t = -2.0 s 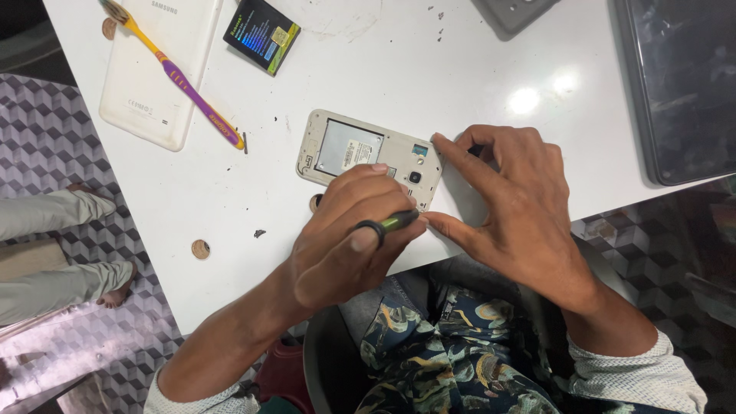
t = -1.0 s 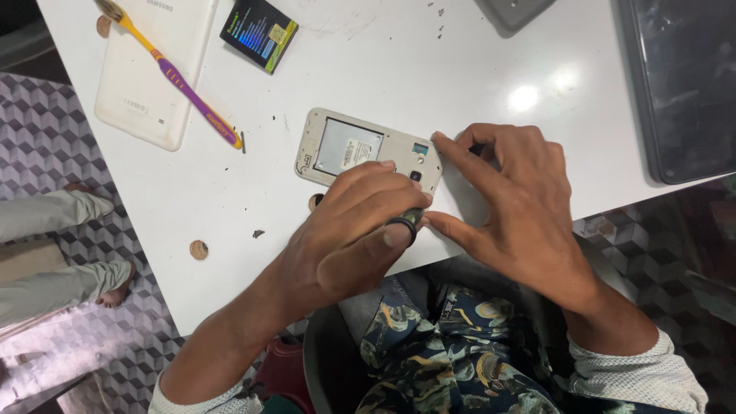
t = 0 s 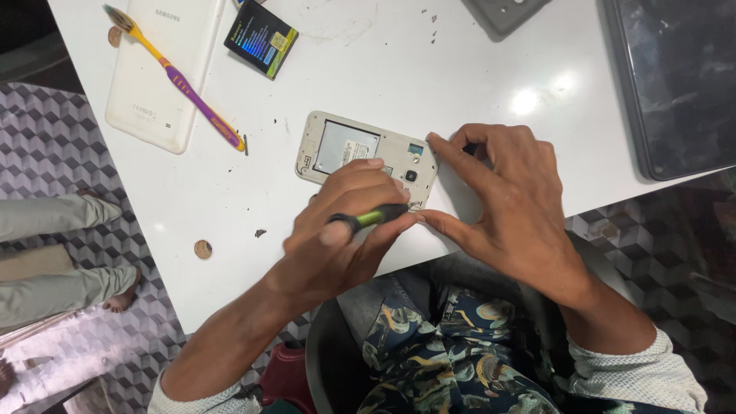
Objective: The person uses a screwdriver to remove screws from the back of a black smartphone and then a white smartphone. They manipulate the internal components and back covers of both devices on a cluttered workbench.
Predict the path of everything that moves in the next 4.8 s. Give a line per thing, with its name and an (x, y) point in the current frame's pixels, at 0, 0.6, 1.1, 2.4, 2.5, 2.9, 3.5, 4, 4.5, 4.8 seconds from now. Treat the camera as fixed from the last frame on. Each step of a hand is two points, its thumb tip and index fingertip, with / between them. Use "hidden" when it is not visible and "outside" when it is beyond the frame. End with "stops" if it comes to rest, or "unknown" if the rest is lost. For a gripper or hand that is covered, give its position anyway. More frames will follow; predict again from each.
green and black screwdriver: (370, 219) (383, 216) (397, 221) (384, 216) (384, 216) (398, 222) (384, 211) (373, 221) (388, 219) (291, 185)
left hand: (409, 219)/(381, 205) (419, 223)/(389, 200) (414, 227)/(418, 209) (422, 226)/(379, 202) (422, 226)/(383, 199) (424, 234)/(404, 211) (418, 223)/(374, 200) (412, 225)/(362, 206) (425, 224)/(392, 201) (347, 180)/(238, 177)

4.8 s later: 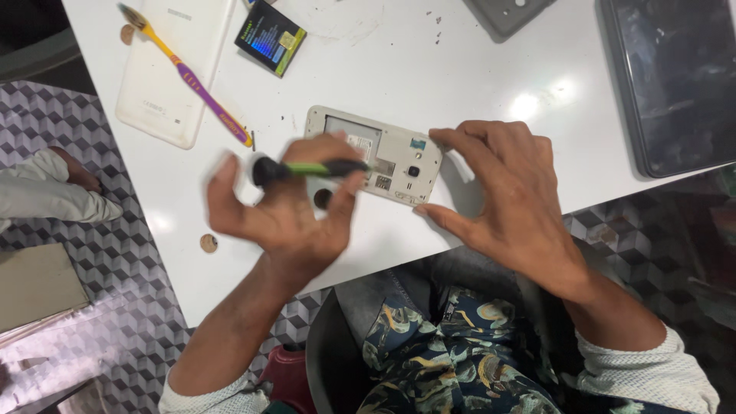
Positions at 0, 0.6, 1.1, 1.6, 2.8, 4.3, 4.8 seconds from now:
white smartphone with back cover removed: (373, 155) (351, 136) (343, 116) (344, 120) (362, 117) (369, 82) (350, 130)
green and black screwdriver: (315, 169) (208, 121) (325, 138) (329, 142) (292, 158) (280, 103) (318, 205)
left hand: (363, 170)/(273, 153) (251, 135)/(134, 82) (329, 143)/(323, 122) (327, 138)/(327, 127) (341, 155)/(334, 130) (304, 108)/(289, 96) (327, 159)/(324, 153)
right hand: (425, 219)/(440, 140) (415, 104)/(396, 84) (420, 90)/(398, 68) (448, 95)/(393, 72) (419, 116)/(403, 94) (412, 86)/(417, 60) (416, 129)/(434, 138)

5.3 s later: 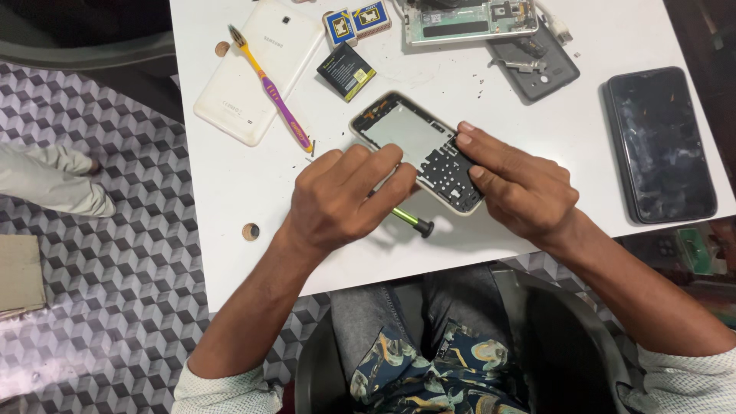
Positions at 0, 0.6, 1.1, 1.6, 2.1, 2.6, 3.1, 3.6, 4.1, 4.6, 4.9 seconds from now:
white smartphone with back cover removed: (419, 153) (421, 164) (416, 164) (418, 162) (438, 119) (434, 121) (437, 121) (438, 119) (426, 128) (435, 116) (437, 121)
green and black screwdriver: (389, 208) (396, 205) (405, 207) (412, 210) (350, 150) (340, 134) (326, 130) (339, 134) (330, 115) (344, 117) (340, 113)
left hand: (411, 181)/(403, 169) (417, 170)/(395, 156) (431, 178)/(422, 153) (437, 173)/(422, 150) (376, 137)/(364, 117) (371, 132)/(369, 126) (357, 123)/(370, 117) (372, 131)/(373, 119) (357, 117)/(358, 109) (374, 127)/(366, 132) (365, 123)/(357, 117)
right hand: (467, 162)/(480, 168) (460, 172)/(476, 160) (448, 177)/(472, 169) (459, 174)/(470, 164) (481, 129)/(487, 115) (472, 126)/(462, 115) (473, 125)/(463, 113) (471, 126)/(463, 111) (459, 142)/(454, 126) (467, 138)/(461, 115) (468, 139)/(462, 120)

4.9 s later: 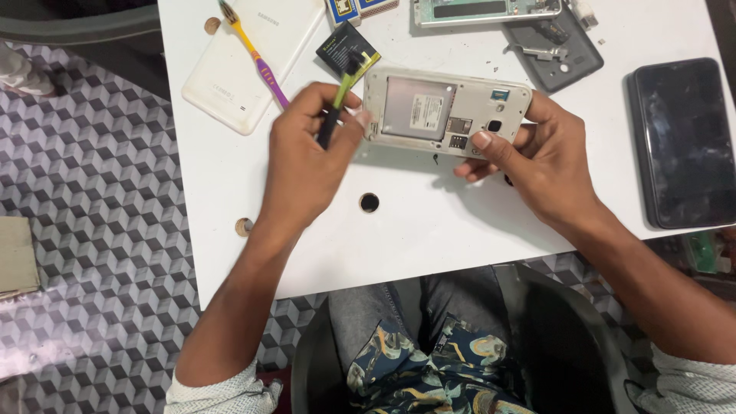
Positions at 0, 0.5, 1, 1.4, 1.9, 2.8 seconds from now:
white smartphone with back cover removed: (445, 114) (434, 150) (433, 154) stops
green and black screwdriver: (337, 103) (346, 124) (394, 151) (403, 159) (407, 168) (330, 145)
left hand: (365, 116)/(357, 108) (373, 145)/(343, 102) (412, 173)/(375, 137) (418, 181)/(388, 146) (425, 182)/(405, 169) (379, 151)/(299, 123)
right hand: (479, 135)/(472, 113) (472, 161)/(467, 156) stops

